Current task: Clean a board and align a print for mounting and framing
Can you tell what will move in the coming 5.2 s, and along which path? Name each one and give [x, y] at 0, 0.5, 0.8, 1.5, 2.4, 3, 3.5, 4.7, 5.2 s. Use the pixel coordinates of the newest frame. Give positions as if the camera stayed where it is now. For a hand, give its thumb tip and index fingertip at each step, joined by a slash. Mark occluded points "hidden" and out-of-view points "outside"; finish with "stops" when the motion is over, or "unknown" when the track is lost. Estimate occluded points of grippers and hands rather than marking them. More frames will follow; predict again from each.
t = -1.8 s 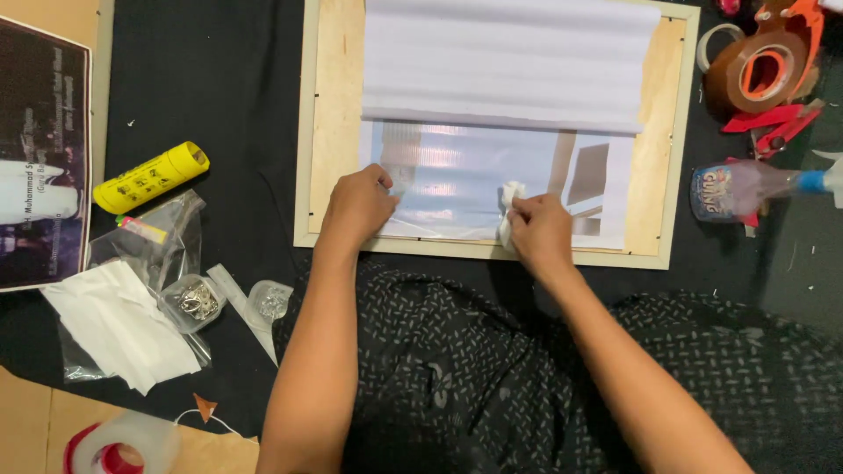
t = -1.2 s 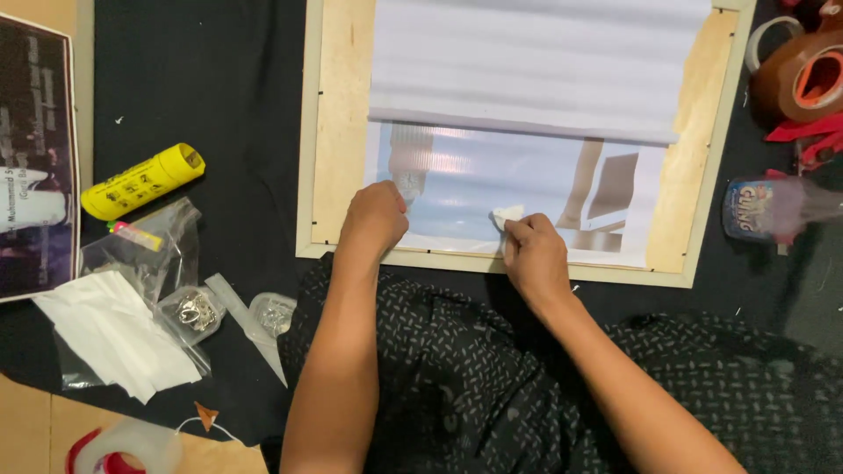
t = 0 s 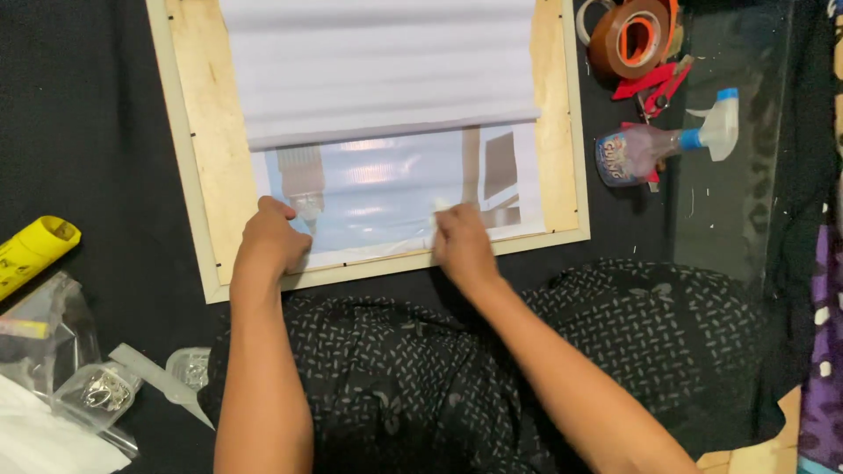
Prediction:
glossy photo print with white backing sheet: [393, 129] [373, 135] [377, 130] [390, 142] stops
crumpled white tissue: [440, 211] [341, 205] [378, 221] [329, 241] [407, 227] [490, 205] [413, 217] [450, 211] [353, 225]
left hand: [301, 242]/[287, 219] [287, 203]/[279, 204] [277, 211]/[224, 174] [319, 290]/[295, 251] [294, 287]/[294, 256] [304, 294]/[288, 263] stops
right hand: [446, 230]/[440, 222] [354, 225]/[351, 218] [386, 229]/[382, 223] [338, 251]/[337, 251] [404, 235]/[402, 232] [490, 219]/[489, 218] [424, 218]/[422, 211] [445, 220]/[443, 217] [366, 237]/[360, 235]

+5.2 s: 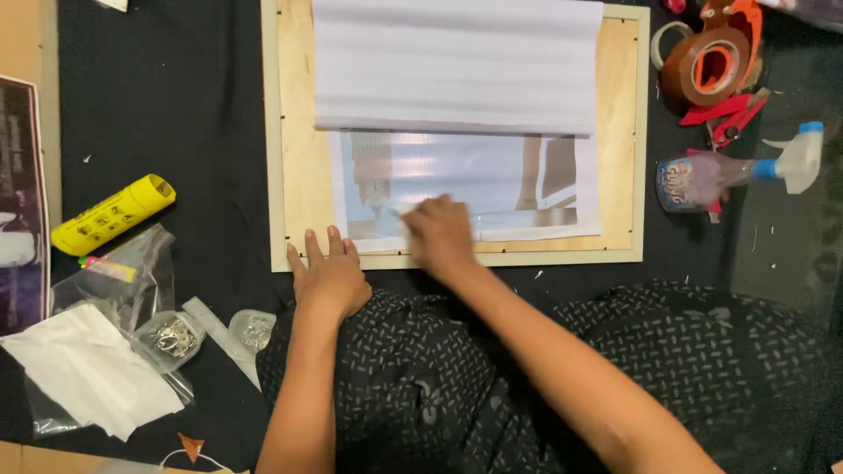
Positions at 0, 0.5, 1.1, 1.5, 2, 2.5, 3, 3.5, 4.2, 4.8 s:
crumpled white tissue: [403, 213] [396, 228] [367, 217] [561, 220] [410, 190] [362, 193] [545, 188] [524, 161] [569, 161] [554, 131]
left hand: [355, 276]/[343, 242] [345, 262]/[338, 241] [342, 263]/[334, 245] [355, 257]/[337, 231] [377, 272]/[356, 226] [370, 247]/[359, 229] [375, 245]/[363, 231] [369, 240]/[361, 227] [388, 104]/[383, 107] [379, 103]/[377, 108]
right hand: [415, 225]/[409, 224] [407, 239]/[406, 240] [381, 232]/[379, 230] [562, 214]/[564, 209] [418, 203]/[413, 197] [370, 208]/[367, 205] [554, 180]/[554, 174] [522, 170]/[521, 165] [572, 162]/[573, 156] [553, 129]/[552, 124]

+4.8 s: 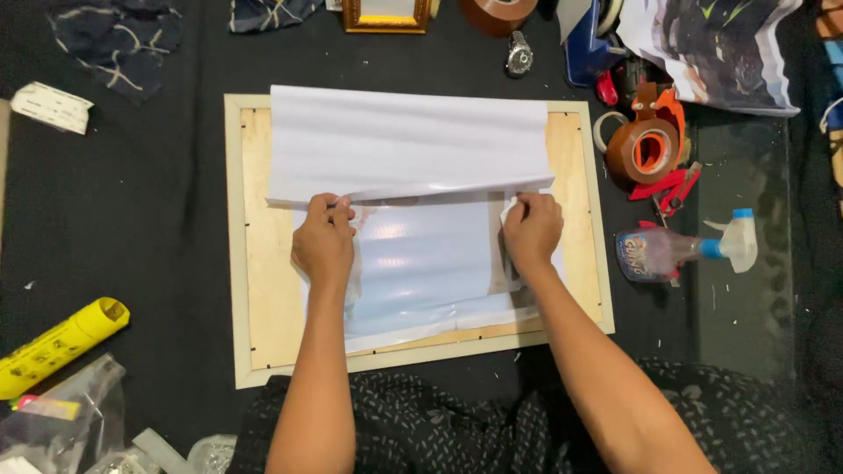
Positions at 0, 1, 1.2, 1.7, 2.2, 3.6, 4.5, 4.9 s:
crumpled white tissue: [508, 211] [415, 246] [395, 224] [334, 189] [406, 131] [352, 192] [484, 263] [484, 261]
left hand: [344, 201]/[342, 205] [392, 288]/[362, 247] [393, 307]/[372, 278] [390, 289]/[398, 296] [390, 286]/[399, 295] [391, 304]/[383, 284] [429, 252]/[425, 223] [459, 259]/[442, 225]
right hand: [508, 209]/[506, 205] [424, 255]/[421, 248] [406, 237]/[400, 229] [342, 204]/[333, 195] [412, 132]/[406, 126] [356, 198]/[358, 203] [486, 265]/[483, 258] [484, 264]/[484, 259]

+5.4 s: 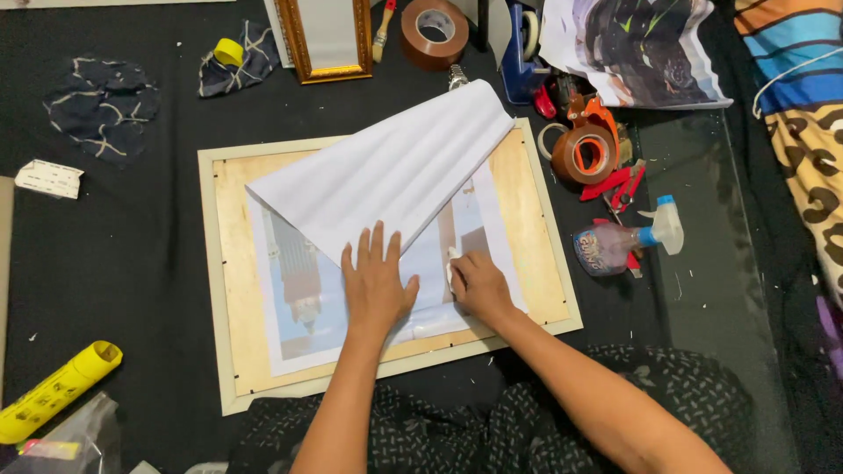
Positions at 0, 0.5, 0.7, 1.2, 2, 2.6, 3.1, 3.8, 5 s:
crumpled white tissue: [452, 267] [450, 267] [462, 251] [445, 232] [473, 155] [407, 293] hidden hidden [393, 311]
left hand: [409, 280]/[389, 245] [389, 261]/[379, 236] [390, 256]/[379, 234] [383, 250]/[376, 233] [373, 244]/[368, 237] [368, 243]/[361, 233] [371, 259]/[367, 231] [352, 261]/[341, 232] [301, 348]/[231, 298]
right hand: [455, 271]/[455, 267] [458, 269]/[459, 266] [467, 252]/[468, 248] [450, 235]/[452, 235] [470, 150]/[471, 154] [421, 308]/[422, 302] [348, 329]/[353, 326] [323, 341]/[324, 339] [399, 304]/[399, 309]

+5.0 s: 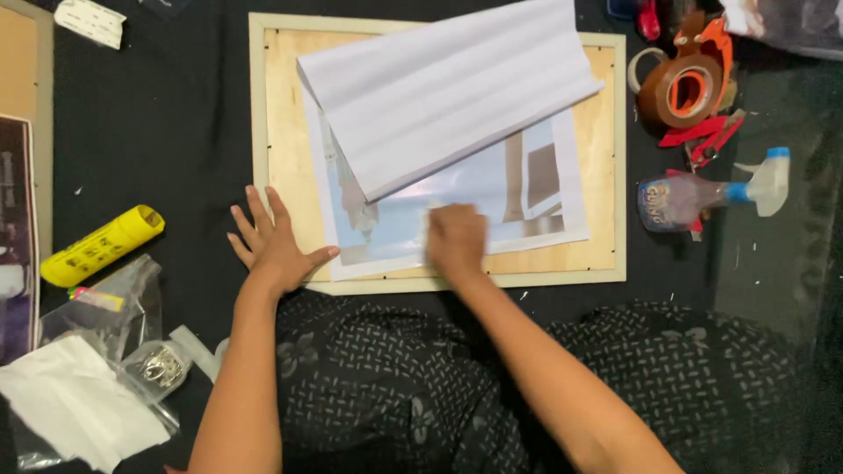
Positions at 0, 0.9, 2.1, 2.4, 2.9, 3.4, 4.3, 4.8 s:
glossy photo print with white backing sheet: [448, 142] [448, 142] [447, 133] [460, 146] [464, 144] [464, 144] [458, 143] [461, 116]
crumpled white tissue: [429, 226] [581, 219] [693, 276] [551, 205] [416, 233] [392, 228] [482, 173] [449, 149]
left hand: [334, 250]/[269, 190] [331, 255]/[268, 199] [343, 239]/[324, 241] [351, 235]/[331, 209] [354, 238]/[343, 210] [359, 240]/[355, 221] [371, 233]/[357, 206] [395, 137]/[399, 129]
right hand: [437, 220]/[436, 226] [594, 211]/[588, 208] [698, 268]/[684, 240] [544, 220]/[547, 204] [426, 240]/[416, 232] [401, 244]/[396, 238] [488, 179]/[480, 170] [458, 148]/[459, 144]

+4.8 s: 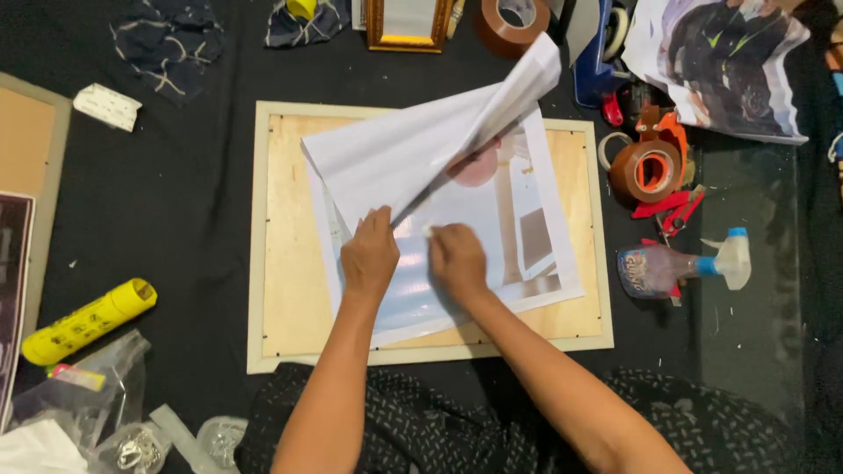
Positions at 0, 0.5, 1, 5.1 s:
crumpled white tissue: [431, 233] hidden hidden [698, 443]
right hand: [439, 233]/[440, 229] [466, 157]/[467, 166] [458, 189]/[451, 190] [764, 405]/[780, 413]

